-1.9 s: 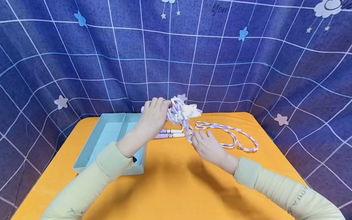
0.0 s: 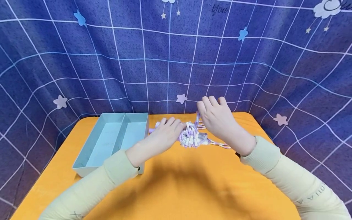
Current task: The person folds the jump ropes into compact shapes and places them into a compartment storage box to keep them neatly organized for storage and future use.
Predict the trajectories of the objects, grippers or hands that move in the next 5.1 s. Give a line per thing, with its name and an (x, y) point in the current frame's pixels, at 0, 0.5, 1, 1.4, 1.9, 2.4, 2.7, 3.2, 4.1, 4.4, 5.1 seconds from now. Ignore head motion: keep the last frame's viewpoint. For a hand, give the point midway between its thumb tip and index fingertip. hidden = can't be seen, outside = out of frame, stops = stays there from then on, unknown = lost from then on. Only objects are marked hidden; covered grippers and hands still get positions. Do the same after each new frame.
purple and white beaded jump rope: (187, 135) (184, 126) (181, 120) (180, 117) (179, 114) (177, 110) (177, 111) (177, 109) (176, 110) (176, 109) (179, 110)
left hand: (177, 129) (172, 121) (169, 116) (167, 116) (166, 115) (164, 113) (164, 114) (163, 112) (161, 112) (162, 112) (164, 109)
right hand: (199, 108) (195, 121) (188, 127) (182, 131) (180, 128) (179, 122) (177, 123) (181, 119) (182, 118) (183, 118) (184, 122)

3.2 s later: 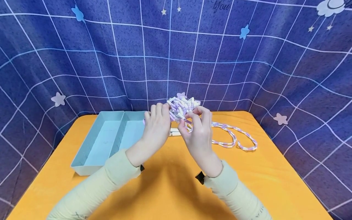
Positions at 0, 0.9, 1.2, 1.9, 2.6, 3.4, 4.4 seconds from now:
purple and white beaded jump rope: (177, 108) (176, 109) (176, 108) (179, 109) (181, 112) (181, 114) (181, 120)
left hand: (163, 111) (161, 111) (162, 111) (164, 107) (166, 107) (166, 111) (167, 119)
right hand: (181, 118) (182, 117) (184, 117) (185, 121) (180, 126) (186, 128) (191, 131)

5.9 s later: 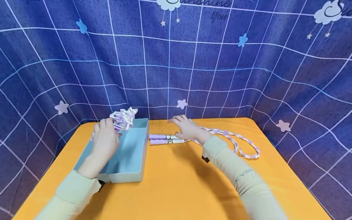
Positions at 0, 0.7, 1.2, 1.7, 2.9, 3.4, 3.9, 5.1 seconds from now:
purple and white beaded jump rope: (119, 122) (105, 132) (105, 142) (105, 141) (102, 146) stops
purple and white beaded jump rope: (212, 131) (201, 132) (198, 135) (198, 136) (203, 132) (194, 147) stops
left hand: (112, 127) (98, 140) (98, 149) (98, 150) (139, 127) (162, 127) (166, 120) (163, 117)
right hand: (168, 128) (164, 140) (166, 143) (168, 145) (170, 128) (172, 123) (175, 123) (185, 122)

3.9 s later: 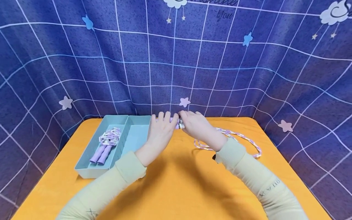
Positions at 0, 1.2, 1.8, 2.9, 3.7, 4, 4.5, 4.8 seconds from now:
purple and white beaded jump rope: (203, 145) (203, 145) (200, 131) (188, 137) (196, 133) (199, 131) (201, 129) (202, 128)
left hand: (170, 118) (167, 114) (160, 106) (151, 103) (156, 108) (159, 110) (170, 113) (177, 115)
right hand: (179, 120) (189, 120) (197, 138) (210, 146) (209, 121) (210, 112) (201, 105) (198, 99)

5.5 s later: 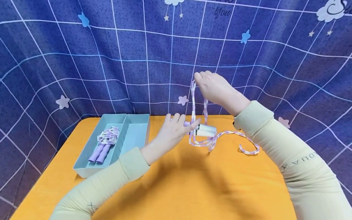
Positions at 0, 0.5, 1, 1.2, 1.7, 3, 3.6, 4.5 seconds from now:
purple and white beaded jump rope: (203, 131) (205, 133) (198, 128) (197, 126) (191, 120) (176, 116) (185, 120) (195, 131)
left hand: (188, 121) (187, 124) (176, 117) (173, 115) (166, 109) (151, 104) (160, 109) (176, 123)
right hand: (196, 82) (201, 82) (207, 96) (207, 103) (206, 117) (206, 134) (204, 117) (202, 92)

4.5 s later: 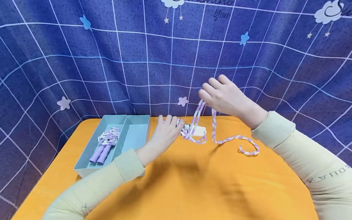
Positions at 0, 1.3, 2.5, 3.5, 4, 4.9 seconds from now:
purple and white beaded jump rope: (195, 131) (197, 141) (182, 124) (176, 116) (169, 115) (170, 121)
left hand: (176, 124) (178, 129) (159, 117) (154, 111) (147, 108) (150, 115)
right hand: (202, 93) (202, 98) (203, 127) (190, 153) (192, 151) (197, 130)

